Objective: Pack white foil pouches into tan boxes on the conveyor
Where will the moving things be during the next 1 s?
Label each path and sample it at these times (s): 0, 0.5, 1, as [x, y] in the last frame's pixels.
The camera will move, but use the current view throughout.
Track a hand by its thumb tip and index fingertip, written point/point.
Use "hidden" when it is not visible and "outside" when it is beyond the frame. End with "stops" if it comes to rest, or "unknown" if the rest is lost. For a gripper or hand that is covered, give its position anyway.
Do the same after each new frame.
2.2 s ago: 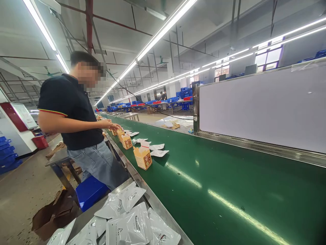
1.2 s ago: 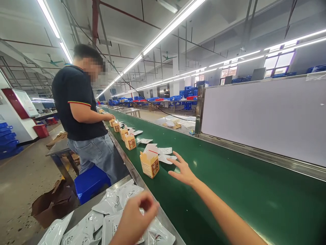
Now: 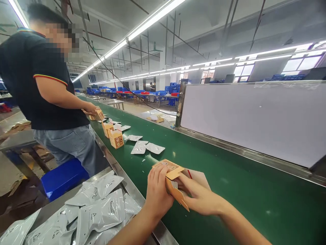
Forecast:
left hand: [170, 185]/[170, 169] [201, 238]/[203, 201] [121, 151]/[107, 145]

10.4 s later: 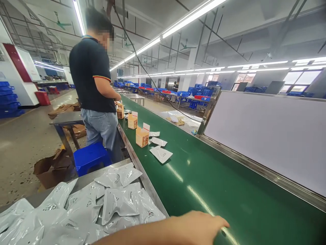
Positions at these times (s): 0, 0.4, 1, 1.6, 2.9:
tan cardboard box: [142, 137] [142, 137] [151, 143] [183, 175] hidden
white foil pouch: [161, 154] [161, 154] [174, 154] [194, 193] hidden
left hand: outside/[222, 224] [143, 147]/[130, 138] [149, 154]/[146, 142] [172, 179]/[175, 161] [146, 137]/[131, 132]

